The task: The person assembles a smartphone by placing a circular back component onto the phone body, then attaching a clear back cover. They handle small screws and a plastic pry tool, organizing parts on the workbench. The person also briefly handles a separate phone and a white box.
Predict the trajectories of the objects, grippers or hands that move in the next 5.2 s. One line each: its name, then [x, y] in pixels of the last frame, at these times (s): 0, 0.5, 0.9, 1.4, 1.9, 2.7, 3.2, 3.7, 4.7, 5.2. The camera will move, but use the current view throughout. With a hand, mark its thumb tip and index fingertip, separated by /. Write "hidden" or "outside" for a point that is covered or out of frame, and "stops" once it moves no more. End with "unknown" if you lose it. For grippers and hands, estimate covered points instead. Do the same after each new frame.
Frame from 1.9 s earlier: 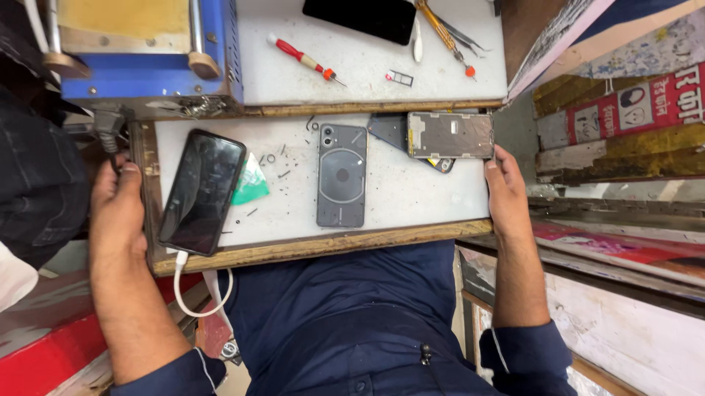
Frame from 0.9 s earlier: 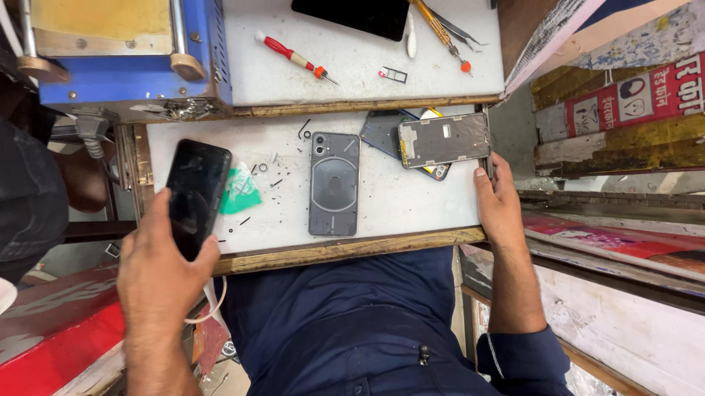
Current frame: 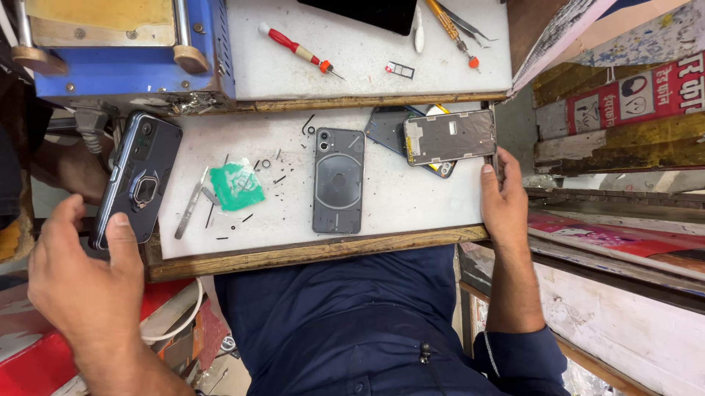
white charging cable: [171, 335] [138, 327] stops
small black camera ring: [311, 130] [311, 130] [311, 130] [311, 130] [284, 134] stops
small black camera ring: [266, 164] [266, 164] [266, 164] [266, 164] [266, 164] [266, 164] [248, 176] [254, 167] [280, 164] [284, 161]
curved black plastic strip: [306, 123] [306, 123] [306, 123] [308, 122] [283, 125] stops
long thin black strip: hidden hidden hidden hidden hidden hidden hidden [261, 205] [277, 194] [276, 187]
left hand: [119, 224]/[82, 215] [269, 234]/[260, 215] [332, 241]/[329, 210] [308, 140]/[296, 120] [277, 136]/[274, 137] [251, 194]/[240, 170] [248, 186]/[238, 169] [250, 176]/[248, 160] [272, 167]/[272, 161] [262, 172]/[255, 157]
right hand: [487, 168]/[497, 150] [420, 207]/[418, 185] [373, 203]/[368, 182] [378, 198]/[373, 184] stops

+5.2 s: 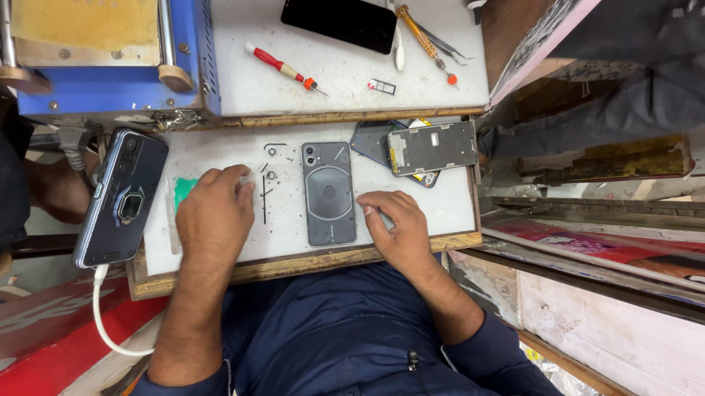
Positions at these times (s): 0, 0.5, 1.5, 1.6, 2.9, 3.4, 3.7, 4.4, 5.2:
thin metal pry blade: [172, 219] [172, 219] [172, 219] [172, 219] [169, 214] [177, 220] [300, 205] [331, 161] [333, 158]
left hand: [249, 186]/[242, 171] [270, 164]/[256, 159] [308, 231]/[300, 222] [309, 232]/[301, 222] [186, 221]/[171, 215] [184, 233]/[174, 234] [281, 230]/[285, 204] [320, 187]/[323, 160] [328, 174]/[325, 160]
right hand: [370, 209]/[362, 201] [371, 207]/[364, 199] [360, 213]/[356, 190] [360, 211]/[357, 185] [367, 205]/[362, 198] [368, 205]/[361, 198] [365, 206]/[359, 197] [352, 214]/[351, 199] [353, 216]/[350, 207]

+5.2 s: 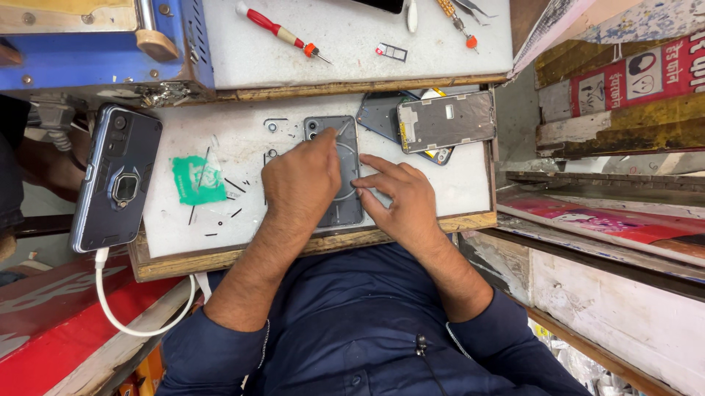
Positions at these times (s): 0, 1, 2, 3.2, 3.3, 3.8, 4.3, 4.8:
thin metal pry blade: [339, 133] hidden hidden hidden hidden hidden hidden [334, 179]
left hand: [334, 149]/[331, 134] [338, 143]/[340, 125] [337, 140]/[344, 123] [335, 142]/[346, 123] [333, 140]/[346, 123] [337, 141]/[348, 126] [337, 146]/[350, 132] [328, 185]/[344, 170]
right hand: [360, 194]/[358, 185] [361, 195]/[359, 186] [361, 195]/[357, 185] [374, 133]/[370, 116] [374, 129]/[370, 112] [371, 133]/[363, 119] [372, 135]/[362, 120] [384, 142]/[362, 127]

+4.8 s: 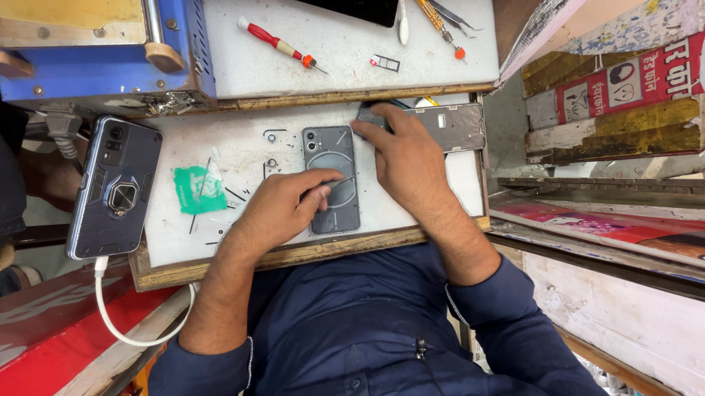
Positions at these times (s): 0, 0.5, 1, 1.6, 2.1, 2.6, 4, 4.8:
thin metal pry blade: [331, 186] [332, 185] [312, 192] [288, 199] [249, 225] [319, 166] [326, 194] [323, 199]
left hand: [325, 192]/[340, 177] [322, 194]/[333, 179] [329, 205]/[335, 189] [278, 223]/[288, 205] [279, 210]/[292, 212] [336, 162]/[336, 153] [338, 194]/[342, 187] [336, 196]/[343, 190]
right hand: [378, 149]/[357, 135] [382, 145]/[360, 131] [347, 200]/[348, 186] [376, 213]/[378, 204] unknown

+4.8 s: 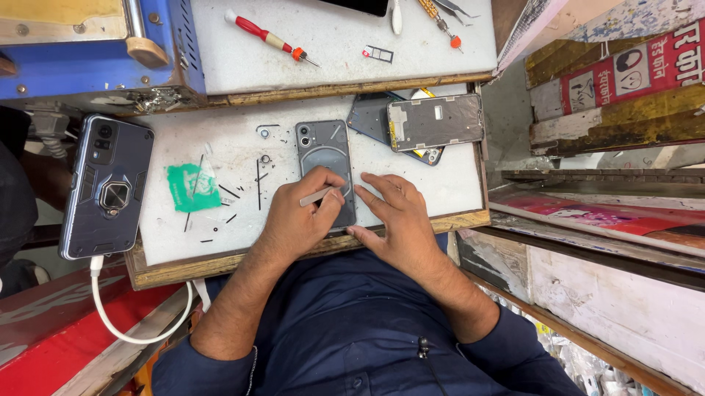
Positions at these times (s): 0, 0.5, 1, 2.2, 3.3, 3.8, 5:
thin metal pry blade: [321, 195] [320, 195] [320, 198] [320, 217] [273, 227] [316, 233] [314, 233]
left hand: [334, 191]/[341, 185] [334, 193]/[341, 186] [334, 196]/[340, 191] [333, 222]/[339, 219] [288, 224]/[293, 223] [310, 255]/[306, 239] [288, 238]/[281, 217]
right hand: [350, 235]/[355, 186] [351, 236]/[356, 188] [351, 236]/[356, 188] [356, 235]/[358, 197] [371, 224]/[357, 213] [355, 234]/[340, 220] [362, 225]/[349, 215]

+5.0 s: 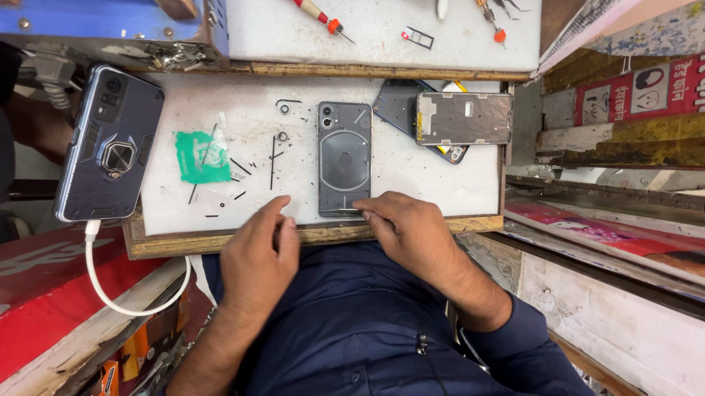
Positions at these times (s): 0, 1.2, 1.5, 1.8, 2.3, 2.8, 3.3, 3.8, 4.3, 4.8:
left hand: [292, 221]/[286, 198] [329, 222]/[312, 204] [330, 221]/[312, 204] [329, 222]/[311, 205] [327, 222]/[312, 208] [326, 222]/[310, 210] [326, 222]/[316, 209] [324, 222]/[316, 209] [324, 220]/[316, 207] [324, 217]/[315, 202]
right hand: [369, 216]/[357, 204] [348, 206]/[342, 193] [347, 203]/[333, 185] [347, 213]/[330, 194] [349, 212]/[330, 193] [349, 219]/[328, 201] [356, 222]/[335, 208] [347, 220]/[334, 206] [342, 216]/[335, 203] [343, 211]/[335, 199]

